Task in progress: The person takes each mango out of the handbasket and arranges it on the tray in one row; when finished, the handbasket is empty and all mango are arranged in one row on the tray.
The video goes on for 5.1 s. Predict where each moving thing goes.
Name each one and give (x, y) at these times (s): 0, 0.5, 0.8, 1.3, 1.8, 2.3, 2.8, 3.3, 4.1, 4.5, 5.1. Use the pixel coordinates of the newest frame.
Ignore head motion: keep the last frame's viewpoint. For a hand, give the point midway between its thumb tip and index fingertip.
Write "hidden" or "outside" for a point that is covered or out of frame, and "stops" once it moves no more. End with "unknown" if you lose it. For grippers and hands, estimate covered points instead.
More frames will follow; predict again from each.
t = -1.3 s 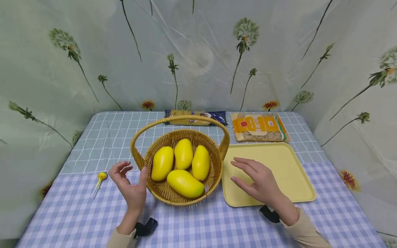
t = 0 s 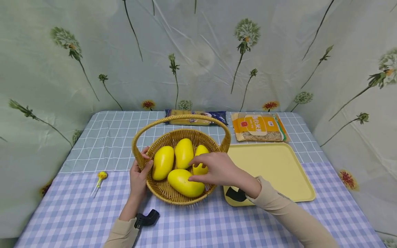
yellow mango: (185, 183) (185, 184) (185, 184) (184, 184) (183, 184) (184, 183) (183, 182) (186, 174) (220, 163) (240, 163) (239, 167)
right hand: (187, 174) (178, 179) (177, 180) (175, 181) (174, 183) (174, 183) (173, 182) (178, 172) (221, 160) (242, 159) (240, 159)

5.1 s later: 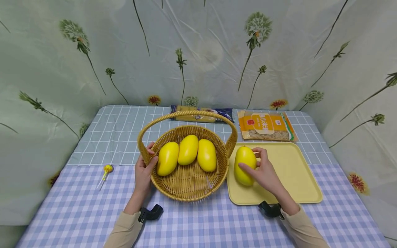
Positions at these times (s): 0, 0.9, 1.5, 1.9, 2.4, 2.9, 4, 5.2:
right hand: (246, 158) (242, 160) (243, 160) (245, 160) (249, 160) (249, 158) (212, 158) (196, 148)

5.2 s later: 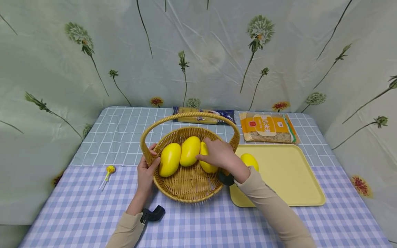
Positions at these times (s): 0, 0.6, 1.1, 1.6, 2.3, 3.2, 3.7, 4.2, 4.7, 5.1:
right hand: (198, 150) (200, 150) (201, 155) (200, 156) (199, 154) (197, 149) (195, 150) (195, 150) (199, 154) (209, 160)

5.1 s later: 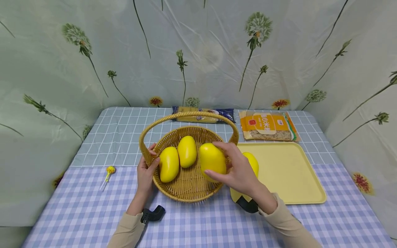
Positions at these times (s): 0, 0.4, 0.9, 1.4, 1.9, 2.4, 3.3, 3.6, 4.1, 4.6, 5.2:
yellow mango: (212, 162) (227, 163) (251, 161) (271, 157) (272, 161) (270, 166) (269, 171) stops
right hand: (208, 160) (226, 160) (252, 157) (272, 151) (272, 152) (269, 156) (266, 160) (266, 161) (270, 162) (267, 159) (239, 160)

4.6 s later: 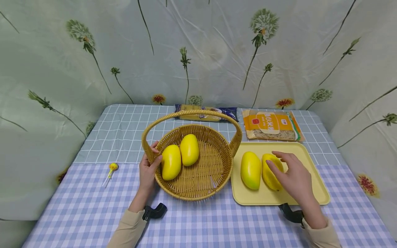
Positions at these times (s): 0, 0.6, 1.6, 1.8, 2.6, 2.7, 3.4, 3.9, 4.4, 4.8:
yellow mango: (189, 149) (189, 149) (189, 149) (189, 149) (189, 151) (189, 151) (192, 152) (194, 156) (197, 157) (199, 158)
right hand: (270, 159) (241, 159) (189, 151) (184, 148) (183, 143) (183, 143) (185, 145) (186, 149) (188, 153) (190, 154)

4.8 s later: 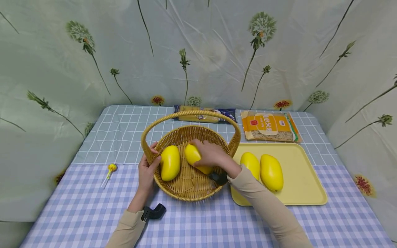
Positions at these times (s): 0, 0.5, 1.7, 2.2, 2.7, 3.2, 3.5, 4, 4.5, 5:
yellow mango: (198, 158) (198, 157) (203, 157) (221, 162) (253, 159) (282, 155) (292, 156) (295, 163) (291, 166) (287, 167)
right hand: (190, 154) (190, 152) (202, 158) (223, 164) (257, 160) (287, 154) (296, 155) (299, 159) (295, 161) (291, 162)

